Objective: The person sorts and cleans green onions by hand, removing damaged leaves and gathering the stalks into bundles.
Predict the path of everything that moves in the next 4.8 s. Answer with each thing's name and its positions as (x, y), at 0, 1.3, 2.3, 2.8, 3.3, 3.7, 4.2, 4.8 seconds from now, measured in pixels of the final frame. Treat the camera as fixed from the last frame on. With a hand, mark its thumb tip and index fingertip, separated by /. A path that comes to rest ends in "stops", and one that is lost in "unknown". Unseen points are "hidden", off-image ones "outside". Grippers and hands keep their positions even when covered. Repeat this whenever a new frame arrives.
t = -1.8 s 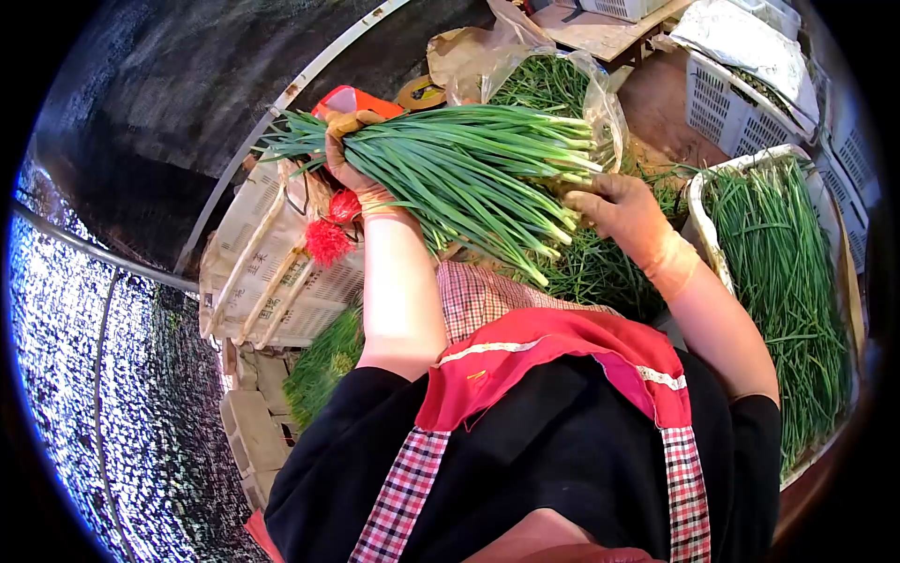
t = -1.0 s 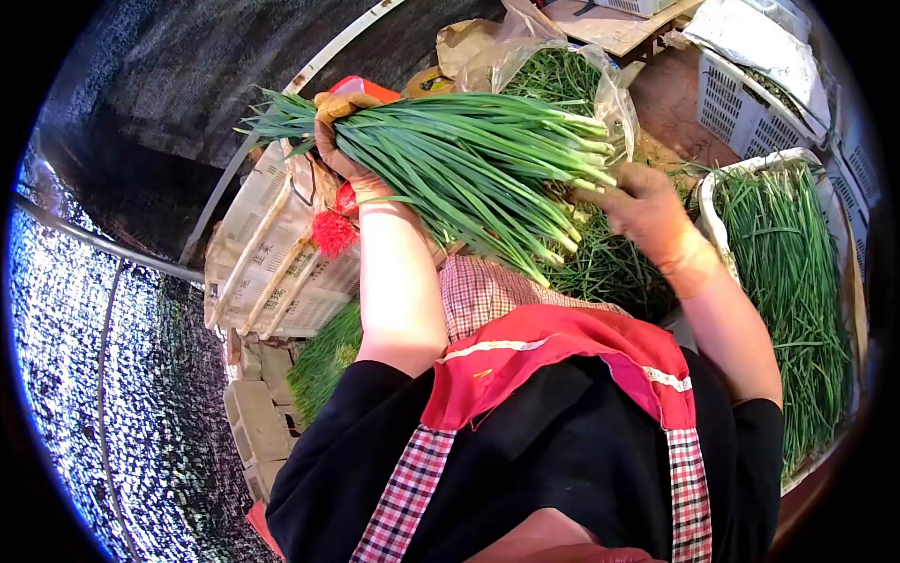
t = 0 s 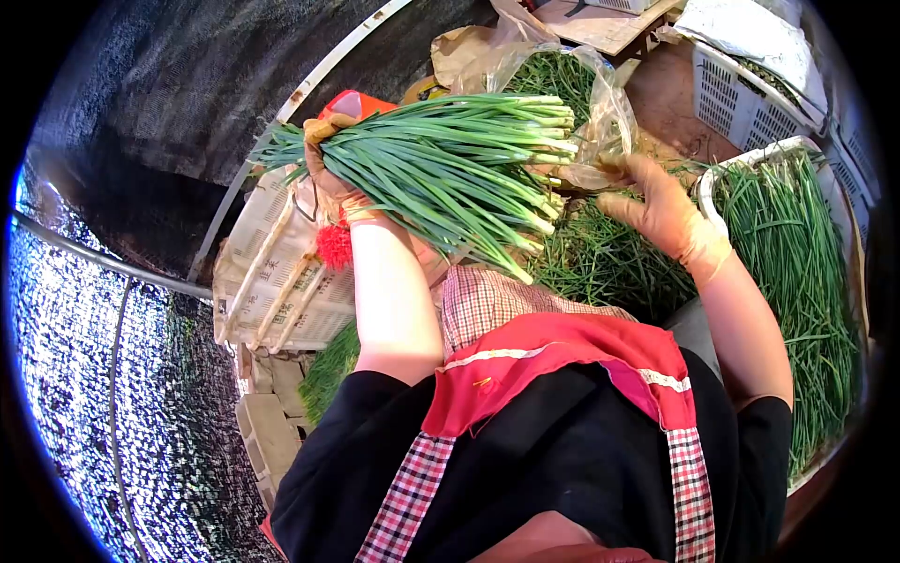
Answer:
large bunch of green onions: (439, 158) (460, 190) (414, 202) (491, 95) (489, 185) (573, 226) (486, 299) (488, 301)
left hand: (308, 140)/(313, 129) (327, 151)/(324, 132) (275, 178)/(268, 168) (516, 74)/(491, 55) (411, 149)/(409, 132) (512, 296)/(544, 270) (456, 343)/(460, 317) (450, 332)/(439, 321)
right hand: (610, 192)/(613, 156) (586, 180)/(573, 167) (578, 193)/(557, 175) (531, 193)/(558, 84) (523, 207)/(512, 166) (520, 272)/(520, 260) (551, 276)/(517, 238) (544, 271)/(534, 258)

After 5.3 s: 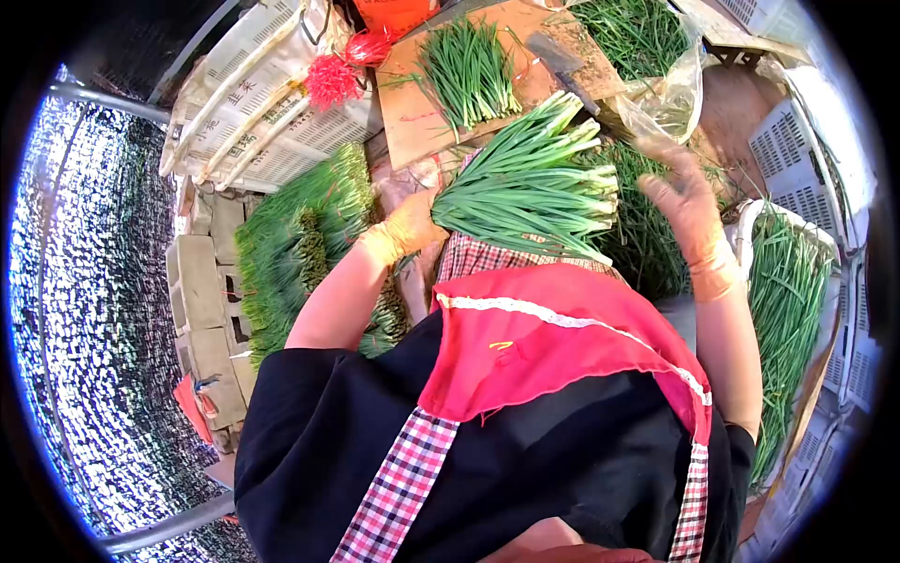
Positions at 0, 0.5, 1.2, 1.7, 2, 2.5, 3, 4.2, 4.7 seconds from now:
left hand: (452, 223)/(461, 198) (445, 231)/(460, 215) (442, 249)/(447, 246) (462, 239)/(478, 217) (459, 239)/(471, 224) (457, 240)/(469, 227) (458, 241)/(472, 230) (455, 237)/(467, 227) (454, 246)/(472, 227)
right hand: (653, 181)/(656, 146) (683, 149)/(673, 156) (582, 179)/(578, 155) (599, 174)/(593, 172) (672, 163)/(665, 148) (600, 175)/(612, 152) (597, 169)/(603, 147) (649, 180)/(645, 166) (587, 200)/(583, 190)

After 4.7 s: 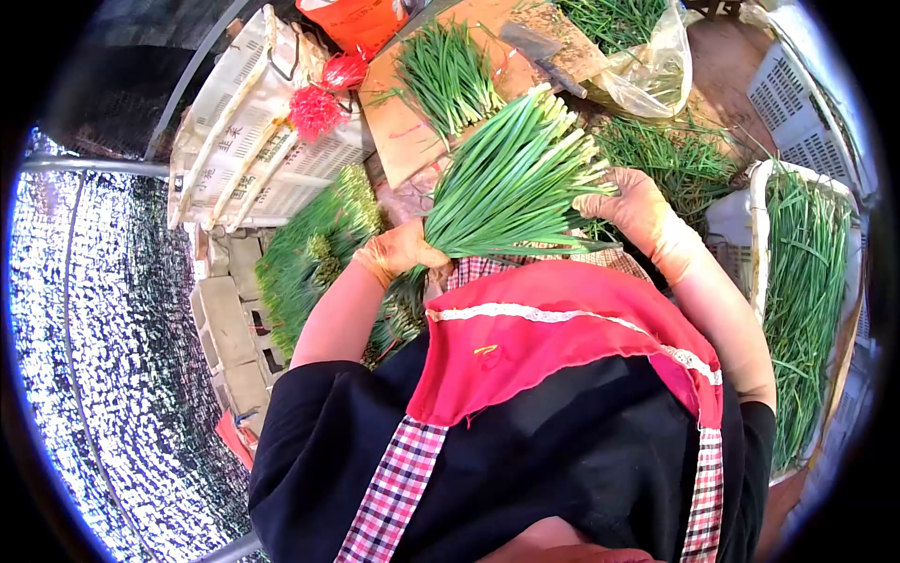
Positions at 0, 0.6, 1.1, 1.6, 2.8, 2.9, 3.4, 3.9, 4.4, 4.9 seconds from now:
right hand: (578, 198)/(574, 186) (615, 193)/(607, 200) (598, 189)/(595, 198) (654, 225)/(661, 235) (641, 185)/(644, 187) (694, 190)/(700, 194) (620, 160)/(613, 159) (595, 197)/(588, 198) (633, 259)/(627, 232) (670, 217)/(669, 211)

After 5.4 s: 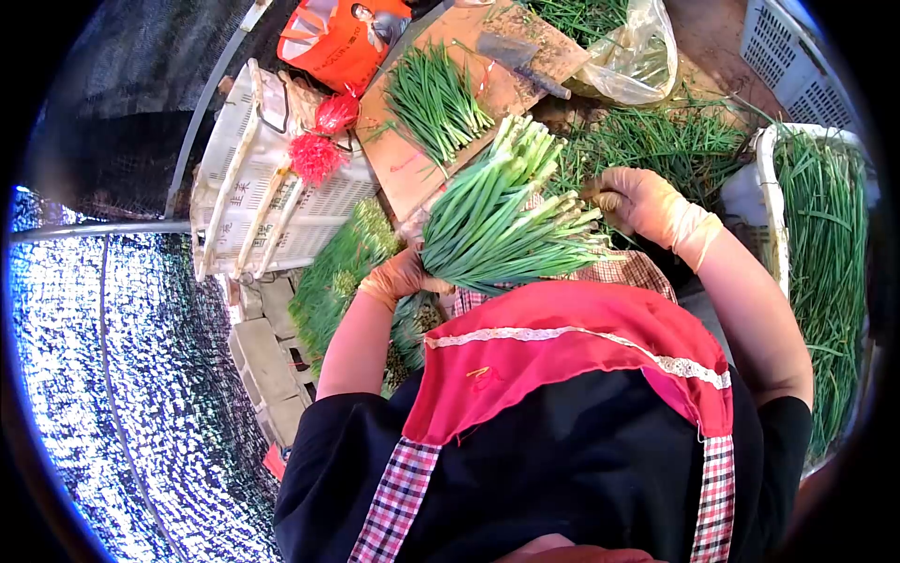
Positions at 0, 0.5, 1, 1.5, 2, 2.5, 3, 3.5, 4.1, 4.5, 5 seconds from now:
large bunch of green onions: (492, 222) (490, 227) (496, 242) (489, 241) (490, 240) (437, 180) (390, 31) (605, 54) (577, 115) (560, 140) (544, 120)
left hand: (451, 292)/(462, 255) (454, 281)/(456, 259) (449, 271)/(447, 258) (447, 272)/(453, 261) (436, 277)/(442, 259) (359, 189)/(356, 172) (328, 21)/(325, 4) outside (589, 161)/(619, 121) (558, 202)/(613, 162) (592, 176)/(570, 122)
right hand: (603, 207)/(587, 197) (588, 244)/(571, 225) (574, 187)/(545, 164) (726, 151)/(729, 133) (687, 186)/(682, 178) (635, 190)/(624, 152) (689, 109)/(675, 85) (561, 61)/outside (519, 62)/(544, 49) (647, 210)/(635, 155) (587, 245)/(624, 175)

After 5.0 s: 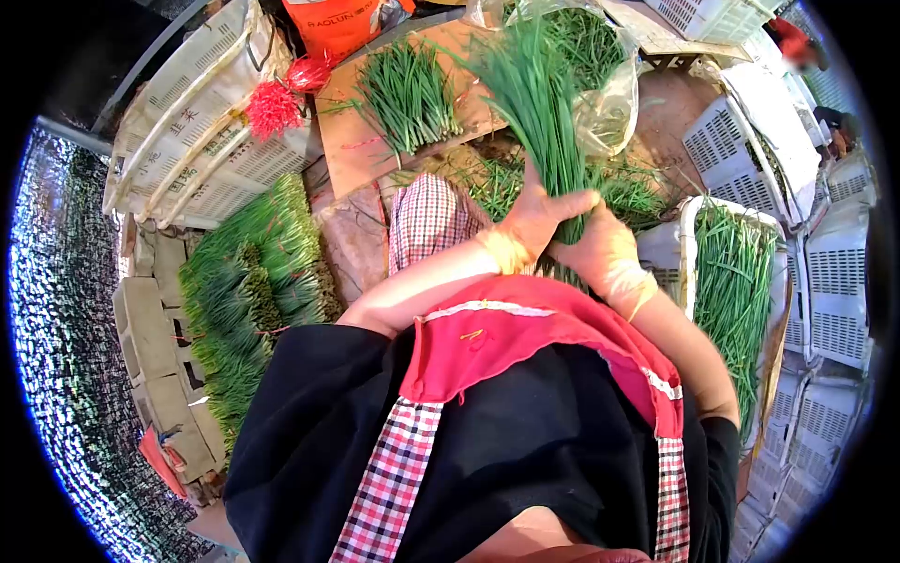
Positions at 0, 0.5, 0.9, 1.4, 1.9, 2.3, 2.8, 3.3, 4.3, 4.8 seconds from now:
large bunch of green onions: (551, 141) (533, 110) (513, 96) (492, 77) (483, 69) (489, 73) (462, 74) (577, 167) (581, 172) (600, 144)
left hand: (591, 191)/(573, 149) (556, 112)/(571, 106) (537, 98)/(552, 88) (527, 81)/(531, 65) (517, 73)/(520, 54) (518, 76)/(532, 67) (491, 86)/(496, 75) (591, 239)/(565, 151) (577, 235)/(592, 203) (595, 167)/(610, 170)
right hand: (551, 249)/(589, 202) (631, 154)/(614, 143) (675, 192)/(677, 154) (605, 173)/(612, 153) (600, 159)/(609, 151) (606, 168)/(619, 167) (676, 208)/(703, 136) (558, 250)/(583, 214) (612, 266)/(601, 242) (571, 211)/(573, 183)

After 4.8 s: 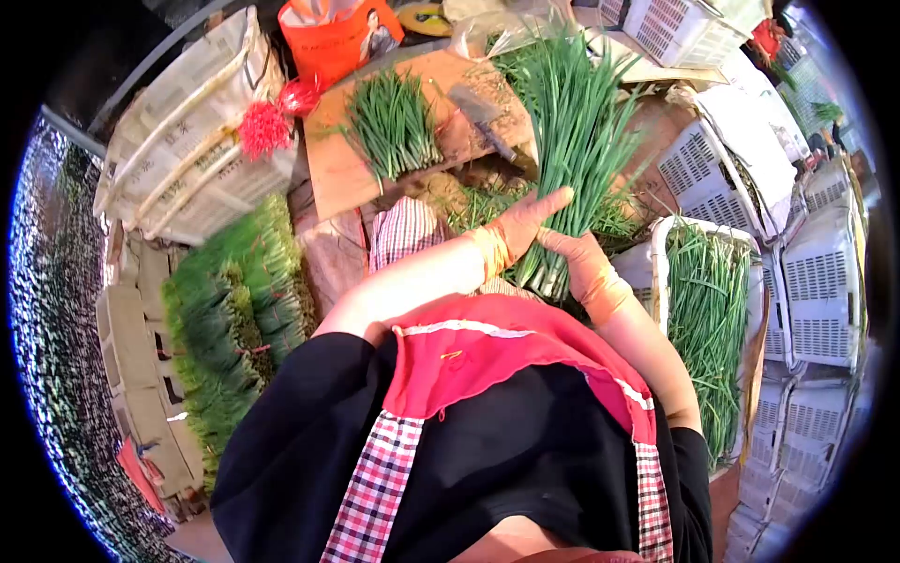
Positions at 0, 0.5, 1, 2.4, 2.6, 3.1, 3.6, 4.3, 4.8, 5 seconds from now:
large bunch of green onions: (570, 169) (584, 161) (423, 77) (404, 116) stops
metal cleaver: (480, 114) (480, 114) hidden (452, 94) (465, 101) (460, 97) (472, 109) stops
left hand: (564, 190)/(579, 193) (585, 221)/(534, 151) (399, 82)/(402, 83) (403, 113)/(355, 112) (405, 111)/(355, 113) (385, 109)/(342, 123) (367, 121)/(339, 135) (360, 113)/(334, 130) (344, 96)/(333, 111) (358, 121)/(358, 97)
right hand: (542, 232)/(544, 206) (560, 214)/(560, 195) (413, 105)/(418, 89) (440, 114)/(450, 107) (462, 114)/(473, 116) (461, 103)/(461, 109) (536, 109)/(534, 117) (543, 215)/(550, 221) (553, 235)/(556, 236) (596, 246)/(598, 253)

